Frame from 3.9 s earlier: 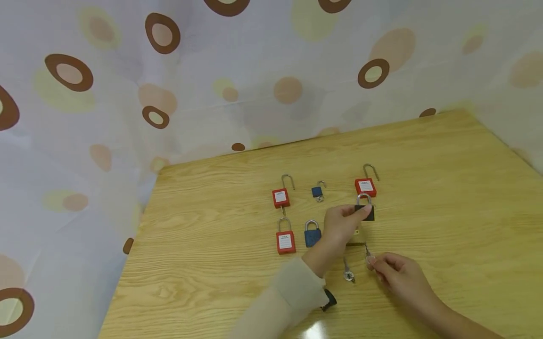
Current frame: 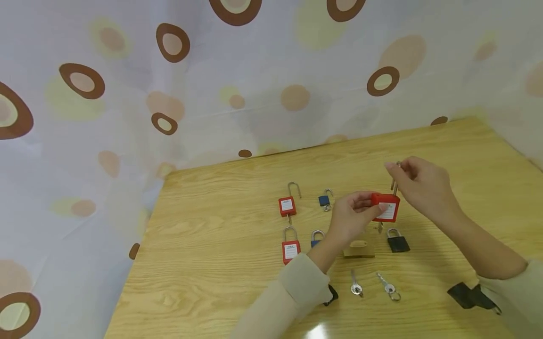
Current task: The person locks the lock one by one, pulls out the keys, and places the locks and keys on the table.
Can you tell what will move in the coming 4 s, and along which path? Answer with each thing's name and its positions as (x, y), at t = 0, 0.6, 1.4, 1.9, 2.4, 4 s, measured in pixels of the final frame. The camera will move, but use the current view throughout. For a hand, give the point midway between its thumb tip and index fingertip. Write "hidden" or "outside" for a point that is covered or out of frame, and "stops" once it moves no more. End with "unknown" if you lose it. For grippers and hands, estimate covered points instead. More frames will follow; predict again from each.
red padlock with white label: (385, 207) (371, 225) (362, 225) (357, 213) (357, 211) (340, 185)
long silver key: (380, 228) (367, 245) (360, 243) (368, 237) (363, 230) (377, 236)
left hand: (383, 198) (371, 216) (366, 214) (356, 203) (355, 201) (342, 178)
right hand: (393, 174) (375, 191) (366, 197) (370, 218) (363, 234) (379, 243)

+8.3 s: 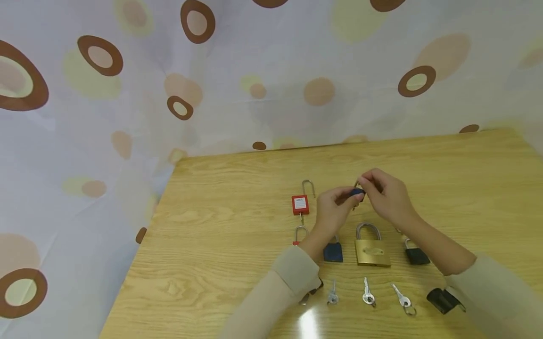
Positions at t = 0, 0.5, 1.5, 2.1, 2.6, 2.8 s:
small blue padlock: (357, 192) (360, 213) (357, 200) (359, 198) (346, 190) (354, 197)
left hand: (363, 192) (365, 209) (361, 194) (361, 191) (348, 187) (358, 195)
right hand: (362, 182) (360, 202) (367, 211) (364, 210) (370, 209) (365, 213)

